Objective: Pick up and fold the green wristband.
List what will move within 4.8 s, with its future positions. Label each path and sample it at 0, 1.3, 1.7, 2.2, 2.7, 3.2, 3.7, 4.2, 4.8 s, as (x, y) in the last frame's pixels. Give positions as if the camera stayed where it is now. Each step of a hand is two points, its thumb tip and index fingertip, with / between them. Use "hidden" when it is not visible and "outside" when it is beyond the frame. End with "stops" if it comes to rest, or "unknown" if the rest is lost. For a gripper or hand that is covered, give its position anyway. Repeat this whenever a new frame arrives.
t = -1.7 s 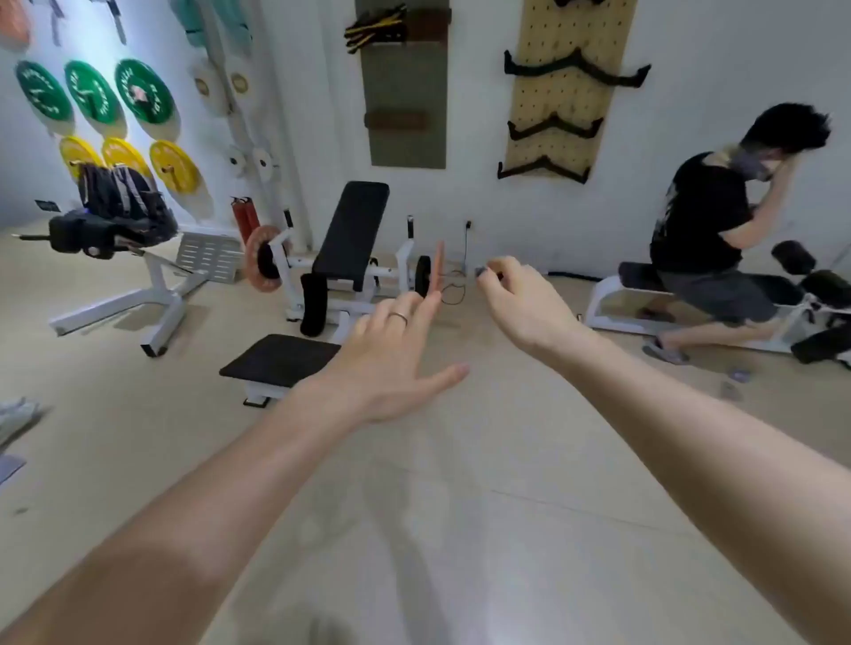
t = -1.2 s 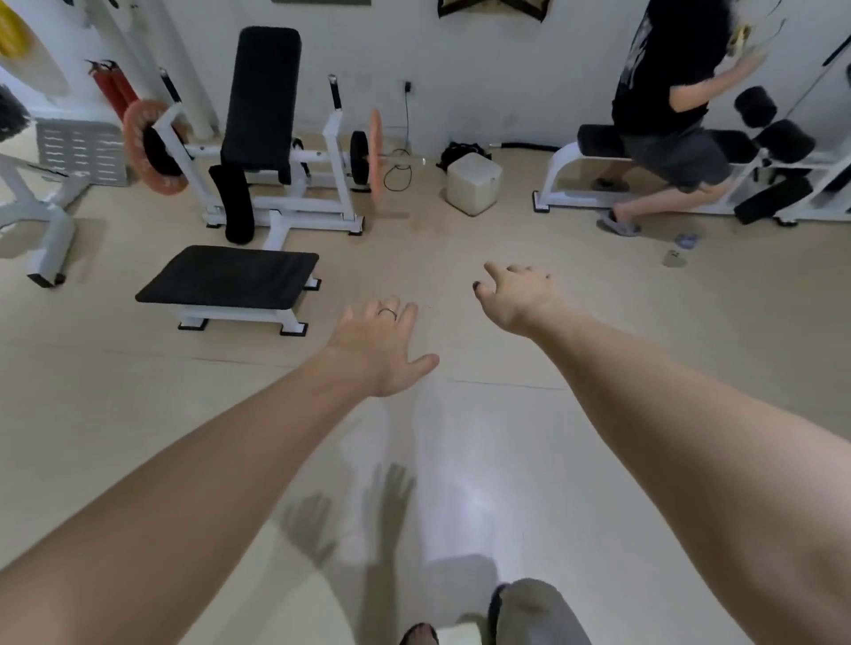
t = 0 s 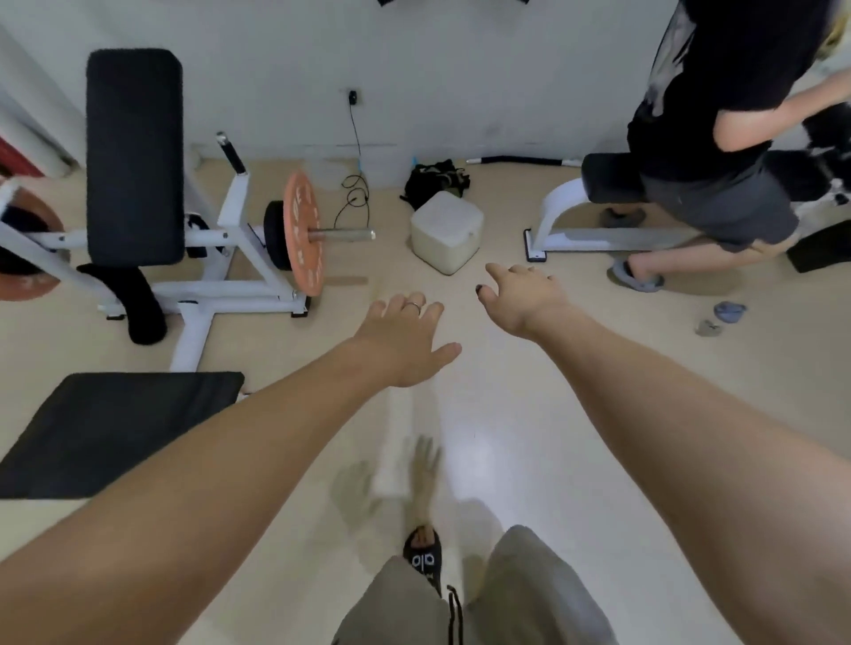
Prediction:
green wristband with black velcro: (448, 178) (448, 178) (448, 178) (448, 178) (448, 178) (448, 178) (442, 160) (436, 134) (428, 132)
left hand: (457, 339)/(435, 304) (439, 42)/(431, 39) (449, 23)/(437, 22) (431, 46)/(423, 43) (425, 122)/(419, 117) (424, 152)/(419, 144) (428, 147)/(424, 137) (428, 130)/(429, 123) (422, 129)/(419, 129)
right hand: (486, 283)/(493, 271) (456, 31)/(459, 39) (458, 26)/(459, 33) (441, 53)/(443, 60) (438, 140)/(441, 139) (444, 180)/(448, 173) (448, 152)/(447, 154) (438, 118)/(437, 122) (435, 119)/(431, 121)

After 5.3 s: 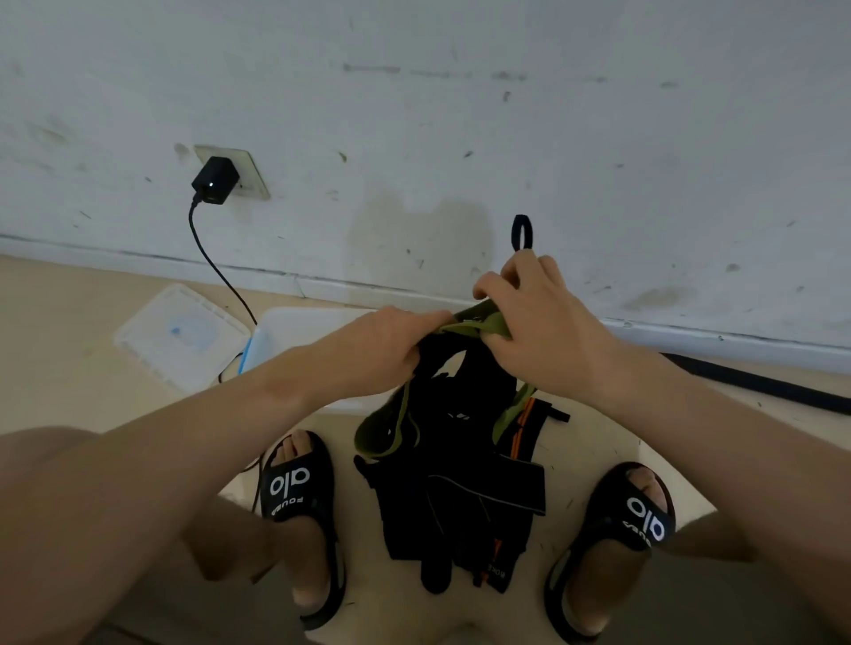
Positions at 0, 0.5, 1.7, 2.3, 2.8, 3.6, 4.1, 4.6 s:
green wristband with black velcro: (459, 366) (463, 343) (493, 332) (529, 316) (544, 275) (505, 271) (498, 287) (484, 359)
left hand: (418, 345)/(451, 335) (404, 325)/(404, 321) (442, 307)/(448, 299) (495, 400)/(472, 357) (484, 353)/(456, 345) (412, 242)/(447, 260) (462, 295)/(468, 286) (487, 350)/(493, 327)
right hand: (486, 321)/(481, 293) (504, 290)/(502, 316) (500, 286)/(485, 281) (522, 297)/(518, 287) (549, 252)/(539, 224) (556, 229)/(523, 215) (555, 280)/(503, 225) (511, 328)/(496, 309)

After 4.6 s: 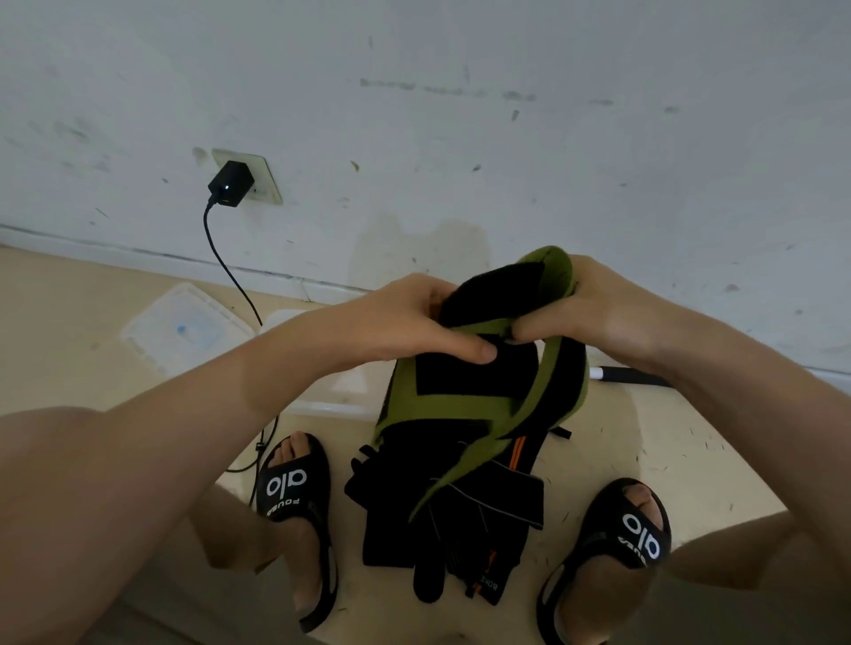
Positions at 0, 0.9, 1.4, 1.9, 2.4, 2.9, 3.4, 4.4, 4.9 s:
green wristband with black velcro: (485, 366) (529, 309) (486, 302) (484, 291) (466, 314) (480, 303) (477, 315) stops
left hand: (489, 355)/(496, 333) (462, 290)/(469, 364) (442, 249)/(421, 236) (445, 220)/(462, 246) (441, 213)/(448, 239) (443, 221)/(456, 245) (426, 233)/(449, 237) (431, 229)/(452, 214) (444, 236)/(453, 211)
right hand: (513, 335)/(500, 315) (542, 269)/(533, 260) (499, 275)/(479, 272) (512, 279)/(503, 273) (459, 322)/(475, 234) (489, 240)/(477, 264) (495, 242)/(501, 252) (484, 254)/(471, 268) (485, 255)/(473, 269)

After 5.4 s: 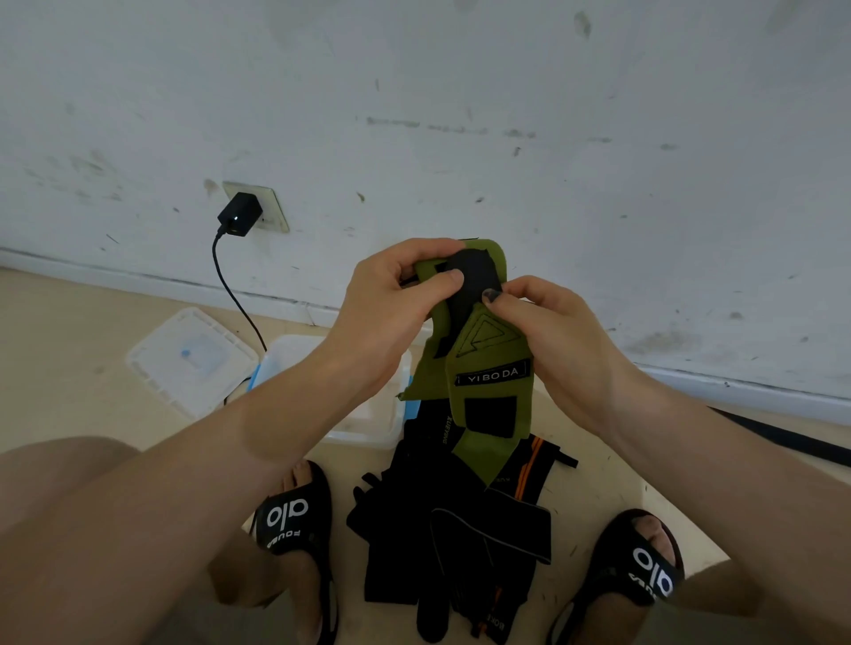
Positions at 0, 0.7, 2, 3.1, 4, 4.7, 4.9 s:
green wristband with black velcro: (476, 352) (459, 342) (441, 345) (460, 325) (486, 346) (478, 344) (475, 340)
left hand: (451, 278)/(461, 249) (421, 255)/(431, 227) (441, 253)/(423, 219) (443, 253)/(452, 261) (490, 316)/(490, 292) (476, 327)/(478, 289) (470, 313)/(481, 281)
right hand: (489, 290)/(479, 303) (471, 314)/(489, 312) (463, 321)/(451, 326) (465, 286)/(447, 287) (512, 275)/(490, 284) (501, 293)/(507, 268) (502, 290)/(509, 299)

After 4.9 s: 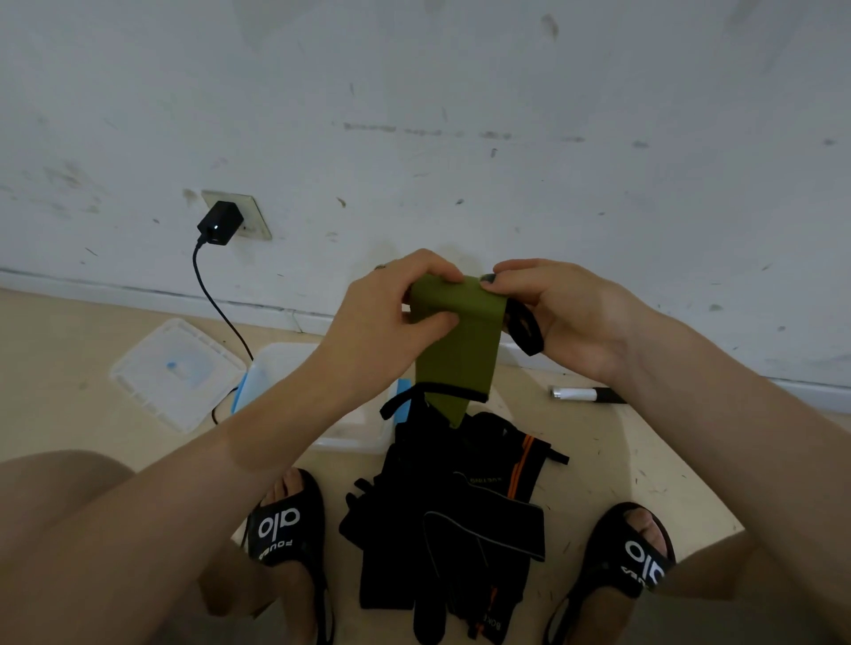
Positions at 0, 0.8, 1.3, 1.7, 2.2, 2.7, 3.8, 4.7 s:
left hand: (450, 314)/(460, 282) (445, 260)/(455, 237) (440, 277)/(466, 268) (442, 275)/(456, 252) (442, 269)/(448, 243) (442, 258)/(454, 238) (443, 276)/(456, 269) (441, 273)/(450, 255)
right hand: (481, 290)/(488, 299) (480, 267)/(480, 282) (496, 268)/(497, 274) (472, 286)/(470, 275) (487, 321)/(449, 271) (484, 265)/(488, 240) (473, 278)/(466, 266) (476, 270)/(460, 268)

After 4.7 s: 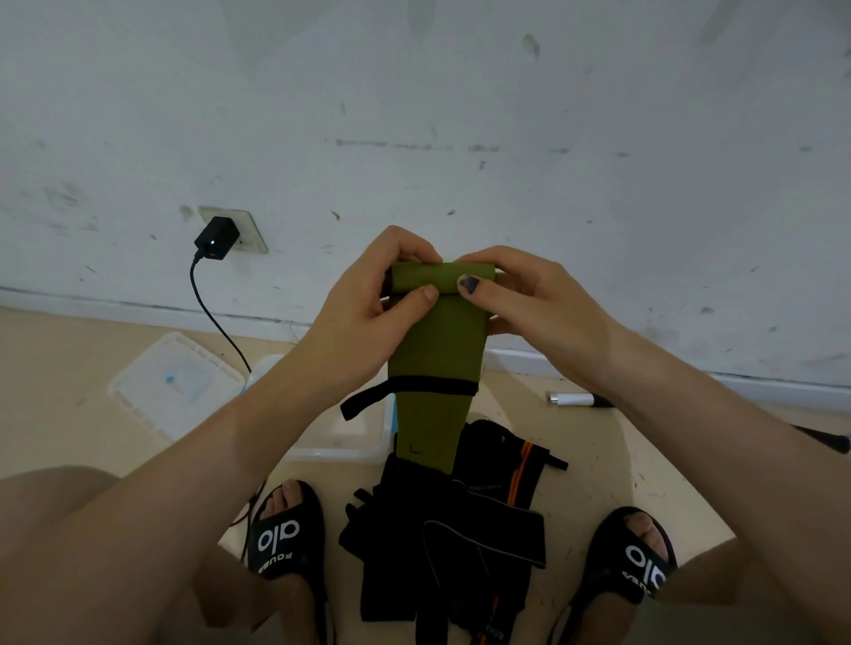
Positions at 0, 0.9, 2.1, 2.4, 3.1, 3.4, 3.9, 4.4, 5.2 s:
left hand: (431, 284)/(439, 266) (436, 270)/(447, 275) (421, 272)/(436, 282) (418, 267)/(431, 261) (416, 257)/(443, 277) (409, 266)/(423, 285) (411, 261)/(420, 286) (402, 268)/(408, 294) (417, 258)/(425, 265)
right hand: (465, 280)/(450, 278) (464, 290)/(455, 276) (459, 293)/(450, 271) (458, 273)/(443, 266) (454, 287)/(443, 264) (451, 290)/(439, 268) (446, 288)/(433, 277) (426, 309)/(420, 284) (443, 313)/(431, 261)

